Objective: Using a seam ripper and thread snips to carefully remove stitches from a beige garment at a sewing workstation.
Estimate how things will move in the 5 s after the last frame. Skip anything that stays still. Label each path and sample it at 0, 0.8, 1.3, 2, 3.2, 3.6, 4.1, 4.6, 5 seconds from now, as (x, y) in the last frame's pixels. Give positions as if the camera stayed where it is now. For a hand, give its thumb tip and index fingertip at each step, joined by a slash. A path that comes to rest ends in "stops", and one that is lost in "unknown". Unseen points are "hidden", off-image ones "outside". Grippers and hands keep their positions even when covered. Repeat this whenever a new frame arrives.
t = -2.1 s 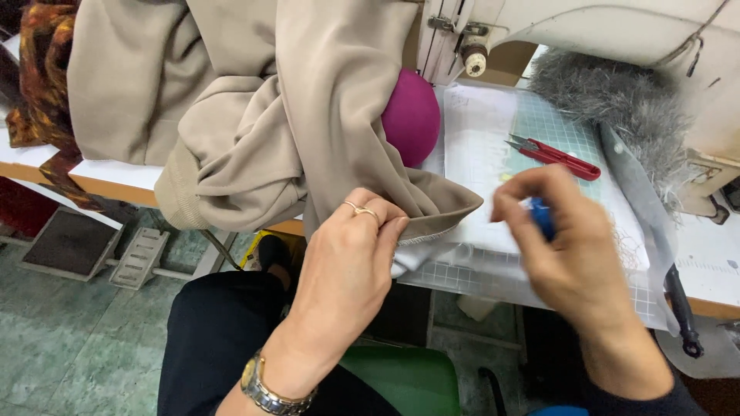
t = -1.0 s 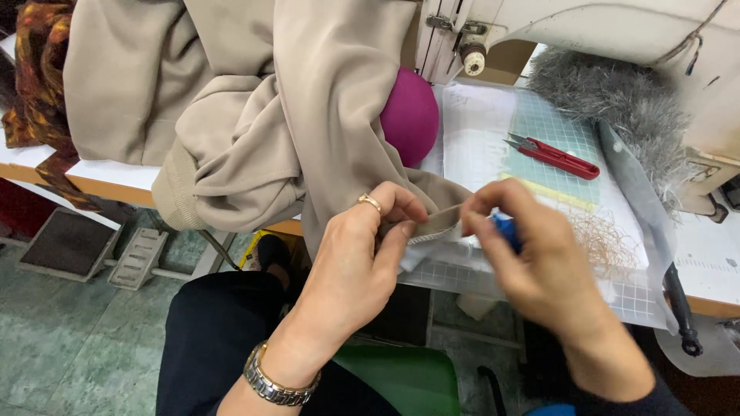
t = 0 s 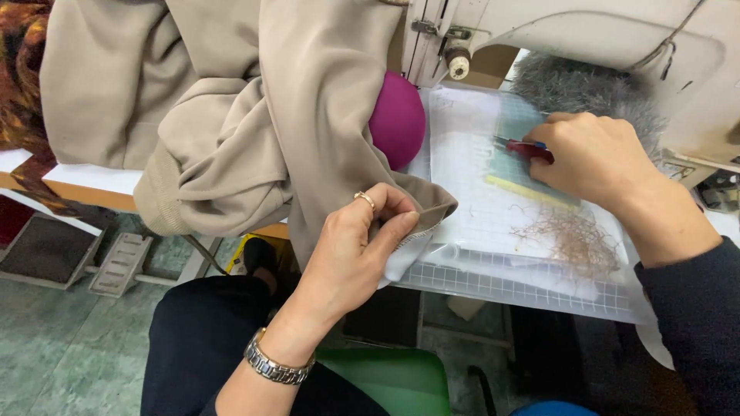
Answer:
blue seam ripper: (534, 144) (492, 244) (485, 245) (491, 240) (631, 177) (554, 142) (492, 242) (481, 275) (484, 253)
red thread snips: (532, 150) (470, 249) (465, 250) (468, 251) (607, 178) (542, 148) (537, 168) stops
left hand: (413, 215)/(413, 224) (409, 212)/(409, 222) (406, 214)/(408, 224) (411, 212)/(410, 222) (427, 231)/(420, 233) (414, 229)/(417, 236) (402, 250)/(406, 245) (367, 246)/(392, 289) (381, 237)/(377, 288)
right hand: (539, 159)/(538, 152) (448, 256)/(457, 245) (439, 257)/(454, 249) (443, 259)/(458, 249) (575, 183)/(592, 196) (539, 147)/(565, 168) (456, 243)/(445, 232) (443, 284)/(431, 236) (451, 256)/(444, 243)

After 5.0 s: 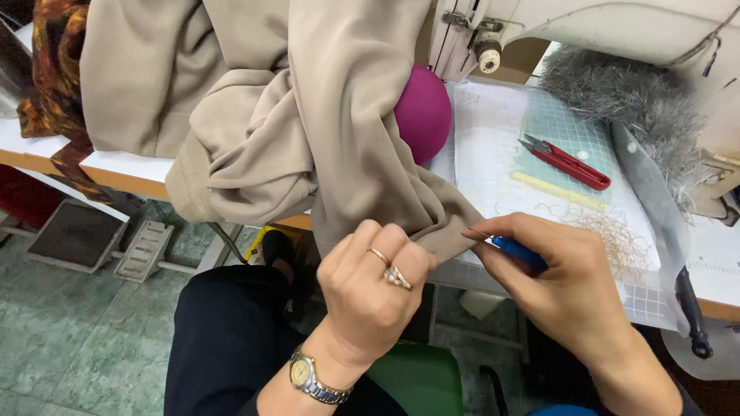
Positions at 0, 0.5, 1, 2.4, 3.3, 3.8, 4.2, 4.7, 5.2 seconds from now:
blue seam ripper: (511, 248) (514, 286) (519, 282) (471, 244) (510, 216) (522, 211) (601, 156) hidden hidden
red thread snips: (568, 163) (568, 163) (568, 163) (568, 163) (568, 163) (568, 163) (568, 163) (563, 149) (535, 247)
left hand: (408, 228)/(403, 278) (422, 247)/(409, 284) (406, 241)/(416, 282) (390, 238)/(390, 278) (447, 244)/(436, 284) (452, 274)/(458, 242) (455, 237)/(446, 242) (442, 225)/(439, 234) (446, 224)/(444, 227)
right hand: (476, 250)/(469, 237) (468, 275)/(453, 237) (468, 266)/(454, 236) (450, 249)/(452, 240) (483, 226)/(484, 230) (493, 212)/(498, 231) (566, 155)/(553, 169) (565, 159)/(582, 151) (544, 257)/(489, 218)

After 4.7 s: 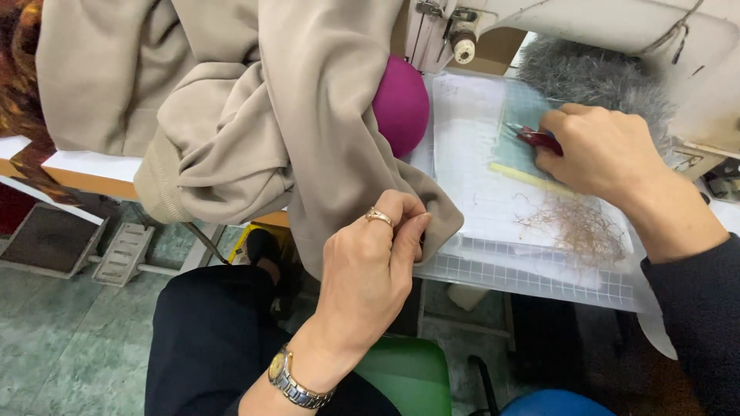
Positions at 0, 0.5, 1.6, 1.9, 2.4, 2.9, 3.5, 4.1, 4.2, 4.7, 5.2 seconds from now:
blue seam ripper: hidden hidden hidden (508, 235) (536, 214) (639, 184) (551, 123) (513, 214) (506, 213) (497, 260) (491, 260)
red thread snips: (539, 140) (507, 238) (496, 236) (487, 241) (504, 218) (610, 184) (543, 129) (545, 152) stops
left hand: (418, 219)/(416, 228) (422, 217)/(421, 221) (423, 216)/(424, 223) (418, 215)/(421, 220) (436, 222)/(434, 223) (435, 229)/(426, 226) (449, 250)/(420, 229) (416, 230)/(416, 233) (415, 224)/(419, 243) (401, 211)/(402, 243) (400, 212)/(401, 243)
right hand: (542, 150)/(559, 142) (521, 248)/(466, 210) (464, 248)/(481, 242) (455, 253)/(478, 251) (472, 229)/(467, 222) (606, 200)/(583, 184) (534, 135)/(546, 131) (473, 214)/(447, 207) (466, 214)/(442, 209) (447, 247)/(428, 209) (446, 252)/(428, 214)

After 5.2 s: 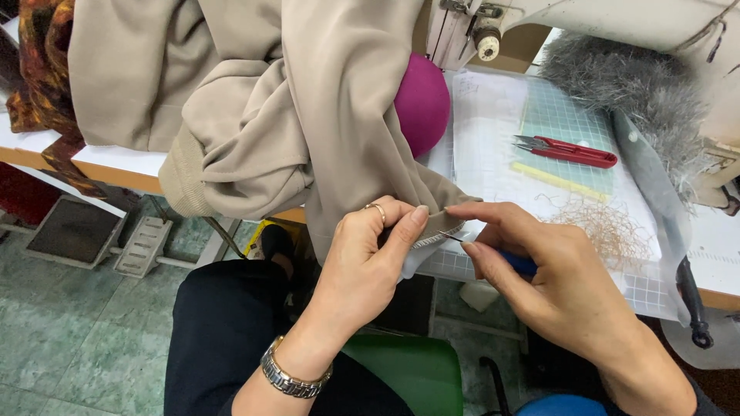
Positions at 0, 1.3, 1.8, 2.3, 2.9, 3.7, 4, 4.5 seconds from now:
blue seam ripper: (516, 261) (525, 216) (520, 215) (581, 147) (554, 174) (503, 225) (532, 207) (626, 204)
red thread snips: (570, 151) (570, 151) (570, 151) (561, 150) (540, 220) (484, 232) (507, 214) (603, 205)
left hand: (422, 210)/(422, 243) (439, 229)/(419, 232) (455, 225)/(452, 235) (427, 199)/(423, 213) (427, 197)/(424, 212) (426, 202)/(424, 211) (435, 204)/(435, 216) (454, 213)/(456, 218)
right hand: (468, 252)/(451, 213) (488, 211)/(502, 216) (488, 211)/(497, 214) (577, 157)/(562, 140) (532, 233)/(476, 195) (458, 240)/(466, 235) (468, 223)/(466, 199) (547, 215)/(547, 199)

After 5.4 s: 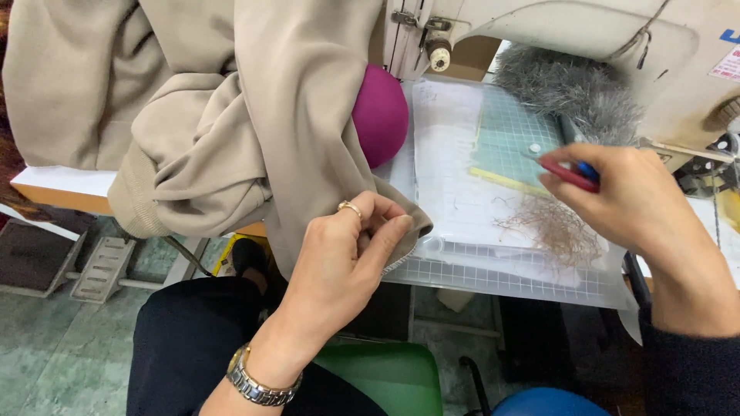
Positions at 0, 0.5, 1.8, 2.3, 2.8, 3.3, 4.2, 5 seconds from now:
blue seam ripper: (586, 170) (529, 135) (466, 273) (474, 264) (471, 276) (446, 269) (498, 196) (456, 241)
red thread snips: (565, 174) (520, 153) (515, 170) stops
left hand: (404, 221)/(403, 232) (415, 275)/(400, 243) (370, 250)/(378, 277) (370, 249)/(377, 279) (371, 251)/(379, 277) (369, 251)/(376, 279) (344, 251)/(359, 280) (368, 240)/(382, 254)
right hand: (545, 179)/(545, 168) (524, 141)/(529, 128) (420, 267)/(402, 240) (423, 247)/(415, 231) (416, 262)/(404, 245) (407, 271)/(398, 240) (465, 194)/(471, 195) (427, 247)/(424, 228)

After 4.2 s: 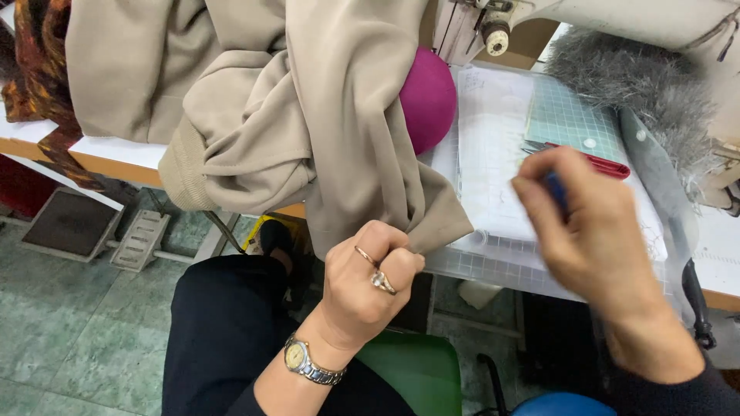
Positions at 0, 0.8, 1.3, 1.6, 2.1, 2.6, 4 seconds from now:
blue seam ripper: (555, 190) (506, 234) (519, 275) (510, 274) (507, 275) hidden (513, 220)
left hand: (388, 236)/(404, 267) (417, 226)/(432, 241) (397, 228)/(422, 255) (402, 230)/(414, 255) (410, 230)/(415, 256) (412, 230)/(430, 233) (431, 240)/(415, 245)
right hand: (518, 186)/(525, 187) (473, 239)/(472, 219) (470, 255)/(451, 221) (462, 258)/(445, 224) (460, 253)/(443, 222) (458, 250)/(434, 222) (455, 235)/(463, 243)

